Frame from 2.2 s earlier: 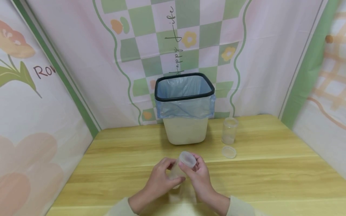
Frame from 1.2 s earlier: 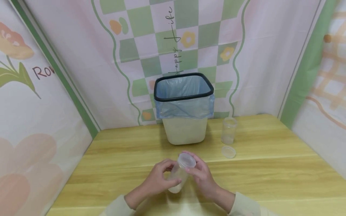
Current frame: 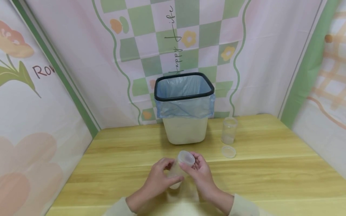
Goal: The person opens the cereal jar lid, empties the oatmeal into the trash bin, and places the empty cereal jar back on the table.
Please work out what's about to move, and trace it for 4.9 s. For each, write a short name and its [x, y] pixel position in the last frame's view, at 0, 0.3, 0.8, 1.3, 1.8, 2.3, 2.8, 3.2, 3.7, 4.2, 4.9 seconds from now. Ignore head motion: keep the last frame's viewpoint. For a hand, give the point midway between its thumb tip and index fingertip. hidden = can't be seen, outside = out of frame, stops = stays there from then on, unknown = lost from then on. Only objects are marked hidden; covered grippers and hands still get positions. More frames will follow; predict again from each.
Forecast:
round translucent jar lid: [186, 158] [186, 158] [186, 160] [185, 156] [188, 159] [187, 159] [187, 160] [187, 157] [188, 158] [187, 158] [192, 154]
right hand: [191, 159] [191, 159] [192, 160] [194, 157] [192, 158] [192, 159] [191, 159] [192, 157] [192, 157] [191, 157] [198, 152]

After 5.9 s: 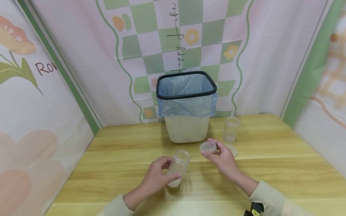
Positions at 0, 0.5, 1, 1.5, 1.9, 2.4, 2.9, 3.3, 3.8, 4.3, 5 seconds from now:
left hand: [186, 168] [185, 167] [185, 167] [186, 167] [185, 167] [186, 166] [187, 166] [187, 166] [187, 166] [187, 165] [187, 161]
right hand: [212, 145] [213, 145] [214, 149] [215, 150] [214, 151] [213, 151] [213, 152] [213, 153] [212, 153] [213, 151] [207, 156]

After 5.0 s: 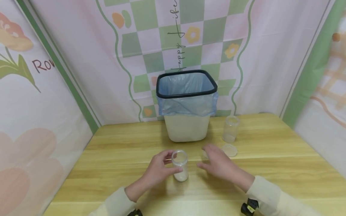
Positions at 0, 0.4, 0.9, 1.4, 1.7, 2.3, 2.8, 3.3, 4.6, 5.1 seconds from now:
clear plastic cereal jar: [180, 166] [180, 166] [183, 165] [185, 164] [186, 163] [188, 163] [187, 163] [190, 161] [199, 157] [203, 153]
left hand: [187, 161] [187, 161] [187, 160] [187, 160] [188, 159] [188, 160] [188, 160] [186, 157] [159, 102] [163, 92]
right hand: [207, 156] [205, 160] [204, 159] [199, 159] [196, 160] [193, 163] [193, 163] [195, 162] [204, 157] [208, 153]

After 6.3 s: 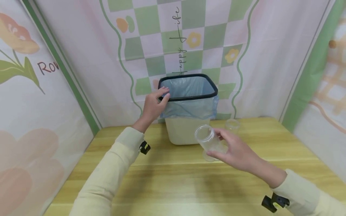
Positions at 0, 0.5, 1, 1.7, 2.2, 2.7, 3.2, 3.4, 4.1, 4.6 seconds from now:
clear plastic cereal jar: [210, 142] [217, 123] [220, 101] [217, 76] [210, 71] [208, 70] [204, 75] [203, 76] [201, 78] [200, 79]
right hand: [216, 143] [222, 125] [226, 103] [224, 79] [217, 73] [216, 72] [212, 77] [213, 78] [210, 76] [210, 75]

